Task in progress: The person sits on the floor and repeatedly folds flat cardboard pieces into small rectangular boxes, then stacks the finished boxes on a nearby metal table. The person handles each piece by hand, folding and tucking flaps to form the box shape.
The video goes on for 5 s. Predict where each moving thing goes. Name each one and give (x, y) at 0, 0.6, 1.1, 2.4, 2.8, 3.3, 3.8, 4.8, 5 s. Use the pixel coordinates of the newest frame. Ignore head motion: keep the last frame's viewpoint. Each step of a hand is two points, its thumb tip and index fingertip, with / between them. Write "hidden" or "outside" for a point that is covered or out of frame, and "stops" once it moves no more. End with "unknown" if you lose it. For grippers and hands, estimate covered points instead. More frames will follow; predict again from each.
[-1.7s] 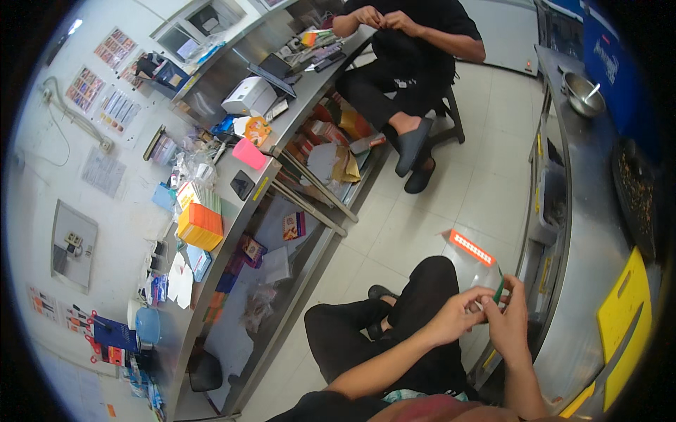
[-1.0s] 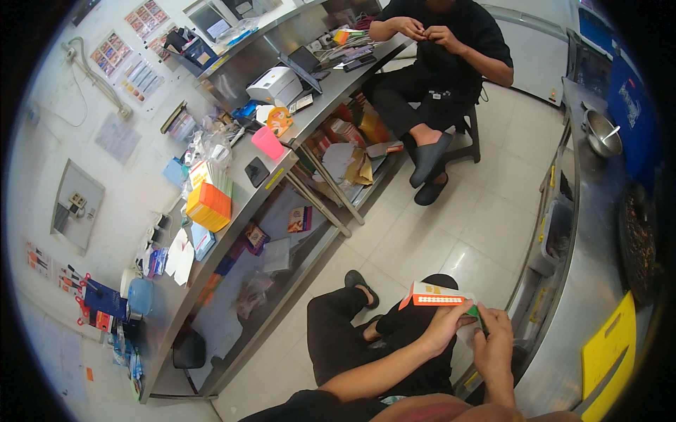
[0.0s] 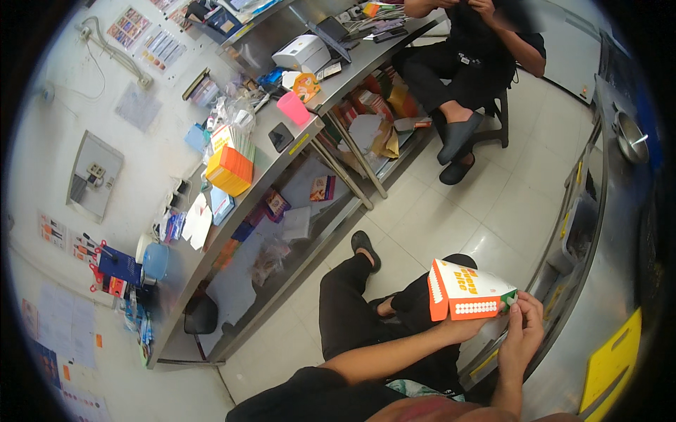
orange, yellow and white cardboard box: (469, 291) (464, 275) (335, 252) (313, 235) (301, 241) (298, 232) (271, 216) (273, 222) (288, 222)
left hand: (499, 309)/(497, 305) (493, 304)/(500, 297) (346, 240)/(352, 234) (336, 231)/(336, 229) (332, 241)/(328, 237) (287, 223)/(289, 223) (280, 209)/(280, 211) (273, 217)/(271, 211) (285, 221)/(286, 211)
right hand: (516, 308)/(513, 304) (505, 302)/(502, 298) (349, 230)/(350, 229) (337, 234)/(340, 217) (305, 228)/(301, 217) (303, 220)/(300, 217) (281, 203)/(278, 198) (279, 216)/(281, 211) (292, 214)/(294, 204)

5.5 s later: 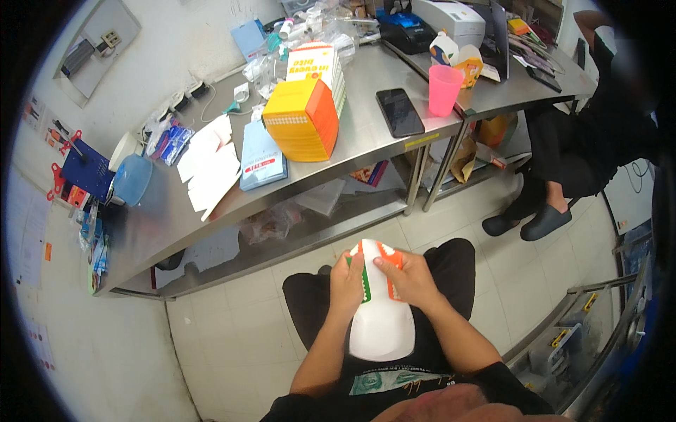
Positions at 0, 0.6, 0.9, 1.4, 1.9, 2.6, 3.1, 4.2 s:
orange, yellow and white cardboard box: (380, 304) (360, 289) (357, 292) (363, 293) (372, 297) (367, 280) (372, 280) (370, 254)
left hand: (355, 250)/(364, 255) (327, 249)/(336, 252) (320, 253)/(331, 252) (330, 254)/(341, 257) (349, 254)/(354, 268) (362, 259)/(366, 261) (376, 268)/(374, 261) (369, 281)/(353, 244)
right hand: (376, 263)/(377, 260) (328, 221)/(348, 83) (343, 216)/(369, 116) (389, 209)/(415, 150) (379, 255)/(376, 264) (380, 260)/(378, 264) (379, 282)/(373, 258) (397, 246)/(383, 239)

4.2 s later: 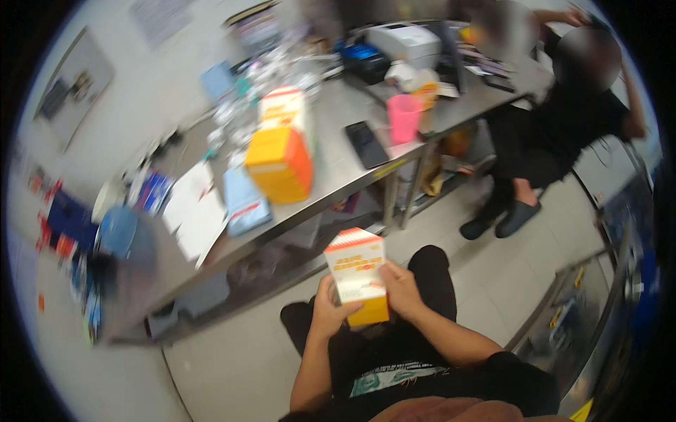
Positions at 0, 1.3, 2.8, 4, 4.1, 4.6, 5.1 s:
orange, yellow and white cardboard box: (358, 279) (281, 129) stops
orange, yellow and white cardboard box: (196, 213) (196, 213) (196, 213) (111, 200) (98, 202) (431, 217) (386, 301)
left hand: (362, 303)/(341, 272) (271, 132)/(273, 139) (220, 154)/(207, 134) (115, 249)/(112, 255) (107, 253)/(101, 258) (415, 290)/(441, 277) (387, 334)/(393, 326)
right hand: (382, 268)/(368, 263) (286, 134)/(287, 118) (408, 296)/(415, 286) (410, 303)/(416, 292) (408, 302)/(416, 289) (463, 236)/(487, 209) (398, 315)/(389, 316)

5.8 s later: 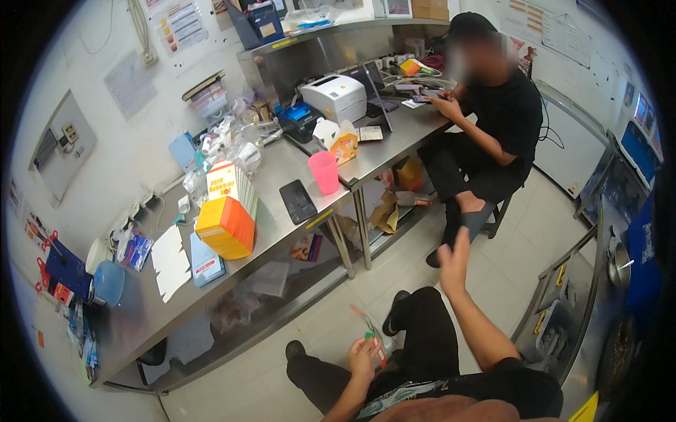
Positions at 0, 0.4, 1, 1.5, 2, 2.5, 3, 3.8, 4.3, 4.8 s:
orange, yellow and white cardboard box: (372, 330) (390, 324) (345, 333) (342, 321) (325, 307) (296, 313) (303, 314) (297, 319) (300, 328) (323, 322)
left hand: (371, 338)/(371, 337) (379, 339)/(379, 336) (375, 349)/(377, 348) (378, 340)/(379, 340) (355, 329)/(356, 329) (334, 333)/(335, 332) (336, 337)/(337, 335) (333, 339)/(334, 335) (335, 339)/(335, 336) (347, 345)/(344, 342)
right hand: (427, 258)/(449, 231) (410, 301)/(412, 294) (382, 348)/(380, 340) (385, 336)/(387, 336) (363, 324)/(362, 324) (343, 327)/(341, 325) (345, 330)/(345, 330) (343, 336)/(343, 333) (346, 337)/(347, 333) (350, 336)/(353, 317)

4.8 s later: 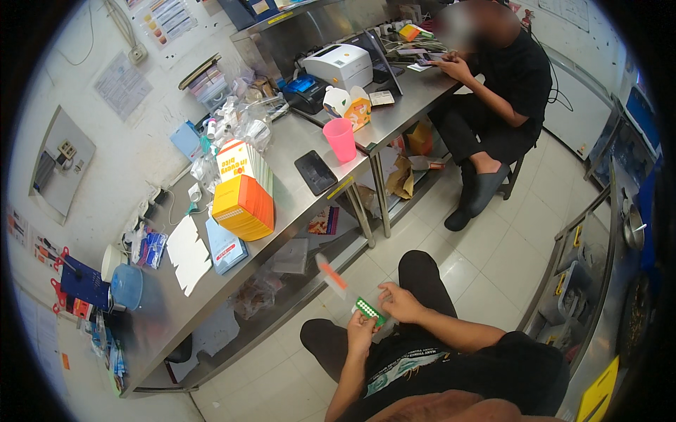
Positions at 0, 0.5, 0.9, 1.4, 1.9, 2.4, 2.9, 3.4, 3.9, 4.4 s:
orange, yellow and white cardboard box: (351, 295) (373, 286) (365, 289) (359, 283) (358, 299) (368, 310) (391, 322) (396, 329) (386, 324) (361, 304)
left hand: (376, 316)/(373, 314) (380, 329)/(378, 316) (379, 319)/(372, 309) (380, 304)/(374, 297) (368, 290)/(368, 291) (371, 302)/(375, 304) (392, 319)/(395, 320) (396, 326)/(398, 323) (383, 315)/(383, 312) (359, 296)/(358, 293)
right hand: (378, 307)/(380, 287) (388, 281)/(393, 274) (382, 293)/(381, 294) (380, 286)/(379, 288) (370, 285)/(370, 282) (383, 300)/(381, 299) (400, 314)/(398, 313) (407, 321)/(408, 324) (392, 315)/(390, 315) (367, 293)/(365, 292)

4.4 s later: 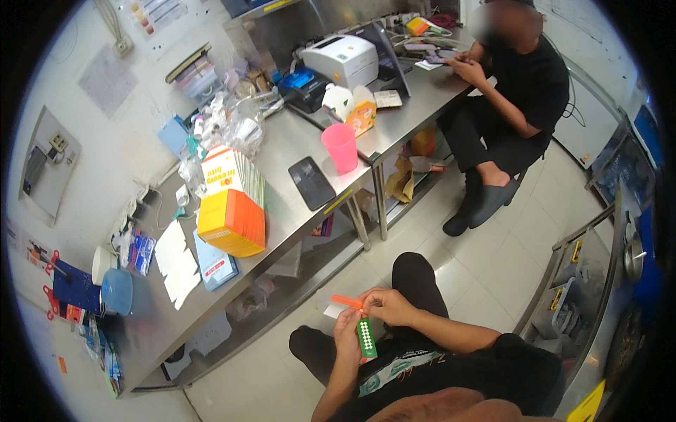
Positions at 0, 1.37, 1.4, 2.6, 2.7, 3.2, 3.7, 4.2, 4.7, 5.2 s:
orange, yellow and white cardboard box: (358, 322) (378, 332) (379, 333) (359, 354) (364, 351) (371, 364) (369, 362) (359, 374) (354, 366) (344, 348)
left hand: (356, 313)/(355, 309) (383, 322)/(379, 307) (385, 323)/(381, 307) (342, 325)/(337, 327) (346, 324)/(343, 326) (351, 332)/(352, 332) (361, 338)/(362, 337) (349, 355)/(348, 353) (347, 346)/(344, 343) (338, 331)/(335, 326)
right hand: (365, 311)/(364, 310) (384, 324)/(386, 303) (386, 322)/(389, 302) (362, 324)/(357, 315) (360, 322)/(355, 316) (358, 330)/(360, 326) (364, 334)/(363, 332) (360, 355)/(358, 352) (353, 347)/(352, 343) (346, 332)/(342, 328)

